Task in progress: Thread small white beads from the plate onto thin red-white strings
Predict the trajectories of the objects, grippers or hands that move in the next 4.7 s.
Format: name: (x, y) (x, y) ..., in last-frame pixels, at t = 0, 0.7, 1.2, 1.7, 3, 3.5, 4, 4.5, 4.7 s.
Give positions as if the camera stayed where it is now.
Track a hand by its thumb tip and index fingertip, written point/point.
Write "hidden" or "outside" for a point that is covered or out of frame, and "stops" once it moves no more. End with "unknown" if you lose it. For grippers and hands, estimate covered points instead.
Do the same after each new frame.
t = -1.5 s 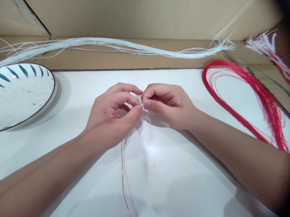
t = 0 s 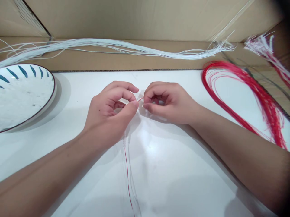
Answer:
small white bead: hidden (147, 95) (148, 93) (146, 95) (144, 97) (144, 98) (142, 99) hidden hidden
left hand: (137, 103)/(139, 108) (141, 103)/(141, 110) (143, 103)/(144, 109) (143, 103)/(143, 109) (142, 104)/(143, 112) (142, 105)/(142, 112) (143, 104)/(144, 110) (141, 107)/(140, 115) (149, 107)/(144, 113)
right hand: (146, 107)/(147, 107) (145, 91)/(150, 101) (146, 90)/(150, 99) (144, 90)/(147, 99) (142, 97)/(144, 99) (141, 97)/(143, 100) (138, 104)/(142, 103) (140, 102)/(148, 110) (143, 101)/(151, 110)

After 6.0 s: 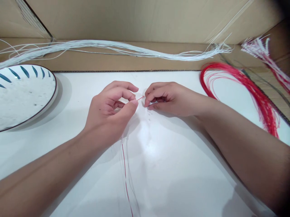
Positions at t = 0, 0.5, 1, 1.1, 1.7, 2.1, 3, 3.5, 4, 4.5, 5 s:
small white bead: hidden hidden (147, 94) (147, 94) (145, 96) (145, 96) (142, 99) stops
right hand: (151, 108)/(146, 109) (145, 97)/(147, 96) (144, 93)/(145, 95) (144, 93)/(145, 95) (141, 96)/(142, 96) (141, 95)/(142, 96) (139, 98)/(141, 97) (140, 98)/(145, 92) stops

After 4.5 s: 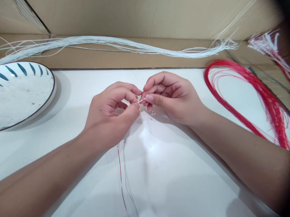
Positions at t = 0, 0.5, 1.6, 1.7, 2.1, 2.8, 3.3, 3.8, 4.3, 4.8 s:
thin red and white strings: (119, 151) (119, 151) (121, 150) (122, 150) (123, 150) (121, 150) (124, 150) (129, 149) (125, 150) (124, 150)
left hand: (138, 104)/(140, 112) (137, 105)/(140, 113) (141, 105)/(142, 113) (142, 104)/(143, 111) (144, 104)/(145, 111) (143, 106)/(142, 114) (148, 104)/(144, 111) (144, 102)/(142, 108) (138, 103)/(140, 109) (138, 101)/(140, 108)
right hand: (142, 98)/(146, 91) (143, 98)/(147, 91) (145, 96)/(147, 88) (146, 96)/(148, 86) (145, 101)/(148, 86) (142, 106)/(146, 90) (144, 105)/(148, 105) (147, 97)/(150, 100) (153, 110)/(148, 113) (145, 98)/(147, 99)

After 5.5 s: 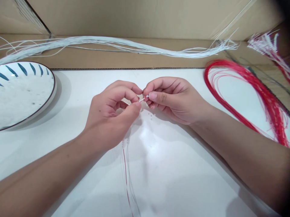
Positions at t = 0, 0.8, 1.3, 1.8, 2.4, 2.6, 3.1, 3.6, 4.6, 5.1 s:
thin red and white strings: (124, 150) (124, 150) (125, 149) (125, 149) (125, 150) (126, 150) (138, 148) (127, 151) stops
small white bead: (147, 96) (147, 96) (144, 98) (143, 99) (142, 104) (142, 101) hidden hidden hidden hidden
left hand: (139, 104)/(141, 109) (140, 104)/(142, 109) (141, 104)/(141, 110) (142, 105)/(142, 111) (143, 107)/(141, 113) (142, 104)/(140, 112) (147, 110)/(147, 109) (139, 102)/(140, 109) stops
right hand: (147, 96)/(148, 98) (145, 96)/(147, 98) (143, 98)/(144, 96) (142, 99)/(143, 90) (141, 106)/(140, 96) (139, 104)/(146, 104) (144, 99)/(150, 104) (156, 115)/(153, 114) (153, 111)/(147, 106) (143, 101)/(149, 100)

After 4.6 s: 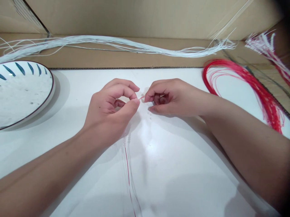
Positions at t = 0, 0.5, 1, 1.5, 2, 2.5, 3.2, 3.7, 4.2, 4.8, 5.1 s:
thin red and white strings: (126, 149) (124, 149) (122, 150) (123, 149) (122, 150) (120, 151) (122, 150) (122, 150) (122, 150) (124, 149) (126, 149)
small white bead: hidden hidden (145, 96) (146, 97) (145, 97) (142, 99) stops
left hand: (140, 101)/(140, 107) (139, 101)/(140, 107) (141, 102)/(140, 109) (141, 102)/(140, 110) (140, 101)/(139, 110) (140, 104)/(139, 112) (143, 104)/(141, 111) (142, 104)/(141, 111) (143, 104)/(142, 111) stops
right hand: (152, 110)/(146, 105) (142, 100)/(148, 99) (146, 96)/(146, 95) (145, 98)/(147, 96) (144, 100)/(148, 97) (143, 101)/(145, 99) (141, 101)/(144, 97) (142, 100)/(145, 96) (141, 100)/(144, 97) (140, 104)/(142, 97) (140, 102)/(145, 103)

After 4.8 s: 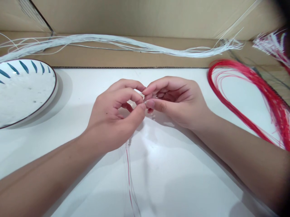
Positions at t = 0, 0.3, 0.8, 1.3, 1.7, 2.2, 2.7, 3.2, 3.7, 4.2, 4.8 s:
thin red and white strings: (127, 151) (129, 150) (128, 153) (134, 150) stops
small white bead: hidden hidden hidden hidden hidden hidden (153, 96) (153, 95) (152, 95) (149, 95) (147, 96)
left hand: (148, 106)/(146, 113) (148, 105)/(146, 111) (157, 105)/(148, 110) (149, 105)/(147, 111) (143, 101)/(142, 108) (143, 102)/(143, 108) (144, 106)/(145, 113) (146, 107)/(148, 113) (147, 107)/(147, 113) (146, 106)/(145, 111) (144, 104)/(145, 112)
right hand: (144, 104)/(146, 98) (144, 103)/(149, 104) (149, 102)/(155, 110) (150, 97)/(155, 104) (156, 114)/(158, 116) (153, 96)/(159, 99) (152, 89)/(155, 102) (150, 89)/(156, 102) (150, 90)/(155, 103) (148, 89)/(153, 101) (144, 91)/(151, 103)

